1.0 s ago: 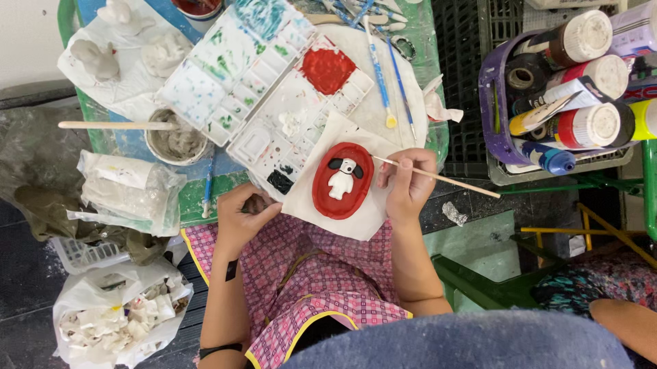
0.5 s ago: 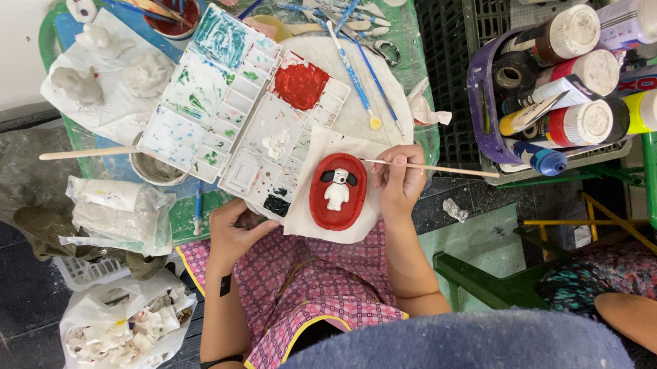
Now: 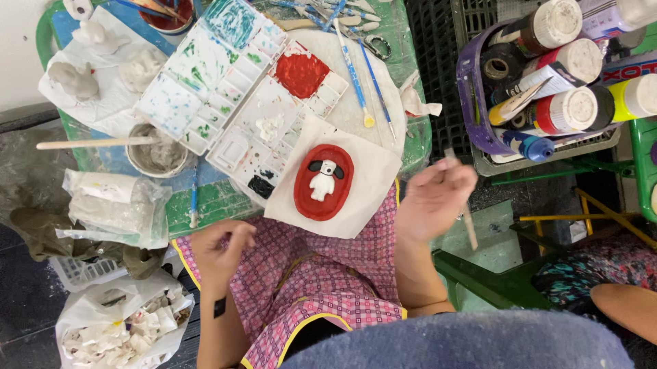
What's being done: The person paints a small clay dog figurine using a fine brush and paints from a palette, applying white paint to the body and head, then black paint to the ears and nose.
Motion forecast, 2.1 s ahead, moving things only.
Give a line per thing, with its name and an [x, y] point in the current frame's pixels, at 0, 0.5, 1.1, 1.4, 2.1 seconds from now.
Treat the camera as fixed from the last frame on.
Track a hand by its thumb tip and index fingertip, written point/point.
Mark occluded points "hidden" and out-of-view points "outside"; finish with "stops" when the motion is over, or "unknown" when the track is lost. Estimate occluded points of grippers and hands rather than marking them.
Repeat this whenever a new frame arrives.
thin wooden paint stick: [462, 200] [426, 160] [289, 250] [282, 226] outside
left hand: [246, 225]/[251, 229] [302, 241]/[302, 233] [270, 239]/[273, 228] [257, 235]/[260, 224] [129, 118]/[115, 106]
right hand: [467, 189]/[453, 173] [443, 161]/[439, 153] [270, 234]/[275, 242] [278, 222]/[280, 219] [167, 4]/outside

